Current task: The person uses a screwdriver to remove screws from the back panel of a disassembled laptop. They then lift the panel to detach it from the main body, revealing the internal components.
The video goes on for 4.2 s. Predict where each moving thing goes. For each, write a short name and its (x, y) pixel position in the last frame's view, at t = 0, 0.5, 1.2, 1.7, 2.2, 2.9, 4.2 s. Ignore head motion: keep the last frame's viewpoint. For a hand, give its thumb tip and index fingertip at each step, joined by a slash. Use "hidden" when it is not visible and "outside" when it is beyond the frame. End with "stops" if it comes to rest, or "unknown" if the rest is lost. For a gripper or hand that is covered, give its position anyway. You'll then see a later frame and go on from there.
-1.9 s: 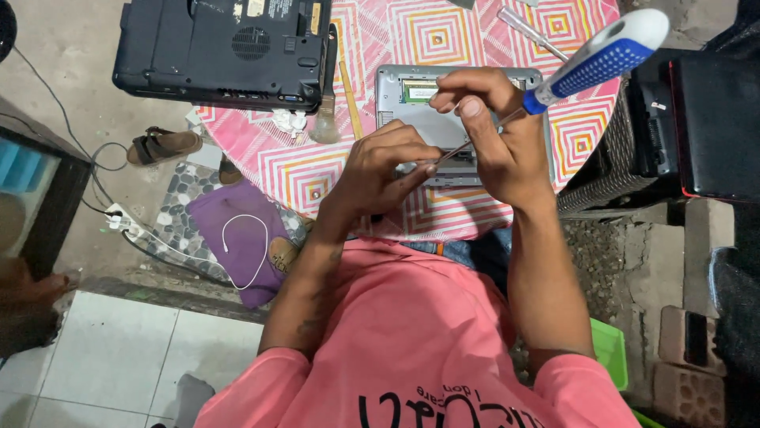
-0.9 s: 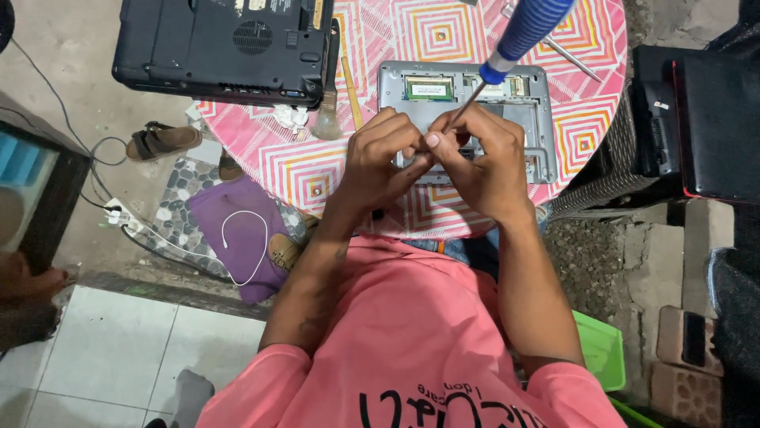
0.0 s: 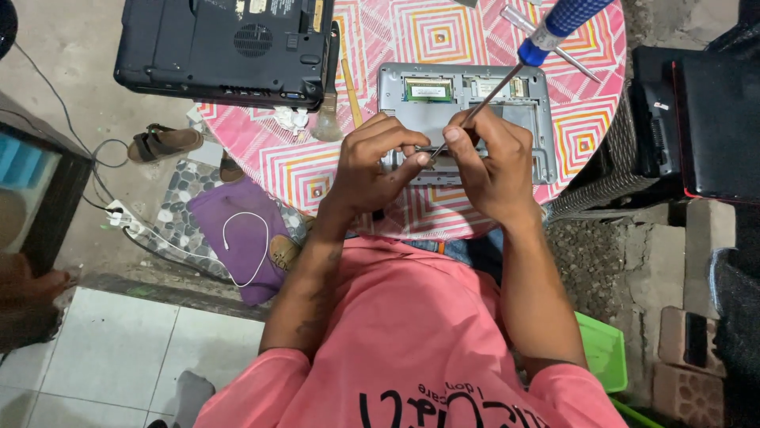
long screwdriver with blue and white handle: (520, 67) (504, 81) (471, 87) (542, 85) (517, 87) (517, 74) (524, 73)
left hand: (431, 152)/(433, 145) (430, 158)/(429, 162) (438, 161)/(423, 156) (427, 163)/(416, 149) (429, 159)/(432, 155) (435, 157)/(436, 161) (434, 163)/(437, 165)
right hand: (454, 124)/(449, 139) (440, 131)/(441, 143) (428, 139)/(434, 150) (460, 131)/(451, 148) (448, 138)/(442, 151) (450, 130)/(449, 146) (449, 128)/(451, 147)

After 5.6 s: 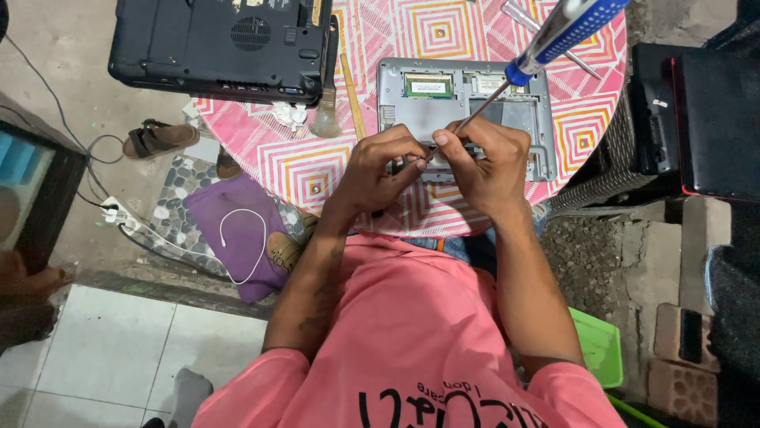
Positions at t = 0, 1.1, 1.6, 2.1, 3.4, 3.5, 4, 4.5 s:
long screwdriver with blue and white handle: (508, 83) (524, 62) (494, 42) (436, 54) (479, 42) (479, 43) (469, 43) (415, 63)
left hand: (429, 160)/(428, 165) (431, 160)/(436, 149) (434, 156)/(438, 156) (420, 148)/(416, 129) (419, 145)/(416, 148) (423, 147)/(418, 150) (418, 144)/(415, 149) (406, 132)/(402, 127)
right hand: (439, 130)/(448, 148) (453, 118)/(457, 143) (447, 111)/(452, 138) (420, 109)/(424, 124) (447, 84)/(455, 106) (449, 82)/(458, 109) (440, 96)/(447, 119) (414, 111)/(419, 121)

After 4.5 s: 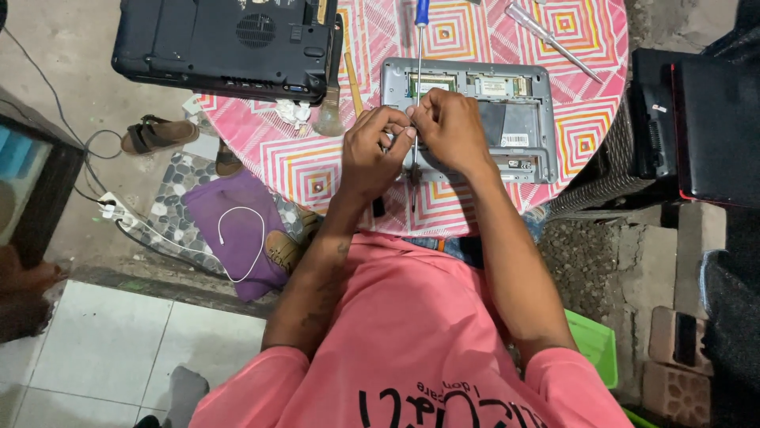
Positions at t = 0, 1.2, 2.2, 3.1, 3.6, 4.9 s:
long screwdriver with blue and white handle: (420, 62) (425, 59) (423, 57) (426, 60) (465, 99) (727, 139)
left hand: (410, 130)/(407, 126) (411, 130)/(407, 130) (409, 129)/(406, 131) (407, 128)/(405, 132) (411, 179)/(415, 164) (413, 184)/(412, 183)
right hand: (418, 109)/(423, 120) (422, 104)/(424, 120) (418, 106)/(421, 124) (421, 107)/(426, 125) (475, 137)/(470, 159) (663, 188)/(637, 186)

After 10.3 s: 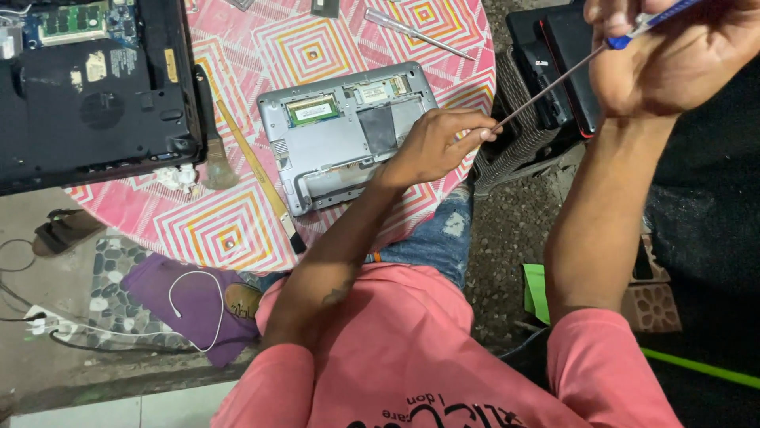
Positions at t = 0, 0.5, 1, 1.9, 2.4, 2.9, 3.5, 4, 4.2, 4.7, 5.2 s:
long screwdriver with blue and white handle: hidden (586, 48) (590, 48) (574, 41) (577, 45) (597, 45) (601, 50) (636, 55) (646, 52) (595, 48) (521, 48)
left hand: (488, 133)/(500, 128) (493, 133)/(489, 130) (493, 136)/(494, 126) (490, 135)/(473, 133) (486, 137)/(469, 132) (493, 139)/(492, 126) (494, 141)/(485, 137) (449, 153)/(464, 137) (446, 147)/(452, 147) (433, 138)/(438, 120) (291, 156)/(276, 132)

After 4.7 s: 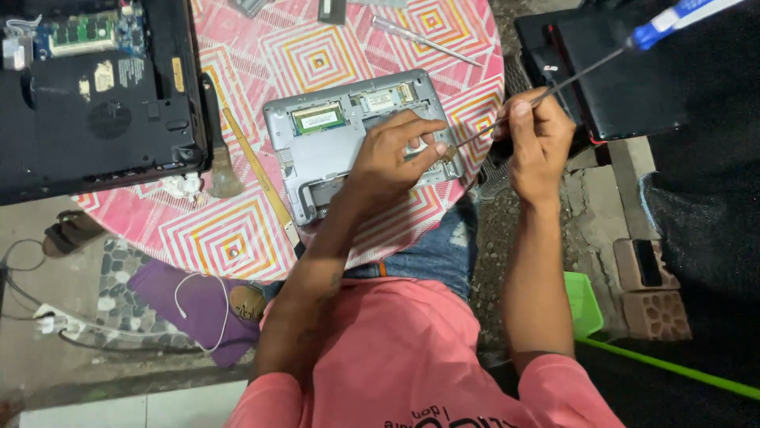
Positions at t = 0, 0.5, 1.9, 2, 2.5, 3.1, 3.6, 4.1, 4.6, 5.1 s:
long screwdriver with blue and white handle: (606, 59) (530, 55) (509, 70) (509, 64) (498, 55) (486, 63) (489, 71) (468, 69) (458, 71) (457, 61)
left hand: (437, 148)/(443, 129) (294, 164)/(279, 140) (301, 155)/(281, 143) (303, 156)/(283, 144) (303, 157)/(281, 140) (317, 193)/(279, 183) (313, 194)/(274, 180) (310, 193)/(266, 176) (298, 181)/(265, 176) (302, 184)/(276, 179)
right hand: (524, 99)/(505, 117) (519, 88)/(504, 118) (504, 94)/(494, 121) (504, 93)/(494, 122) (493, 89)/(485, 117) (489, 86)/(485, 115) (486, 86)/(484, 115) (471, 101)/(481, 129) (461, 87)/(478, 108) (462, 79)/(477, 99)

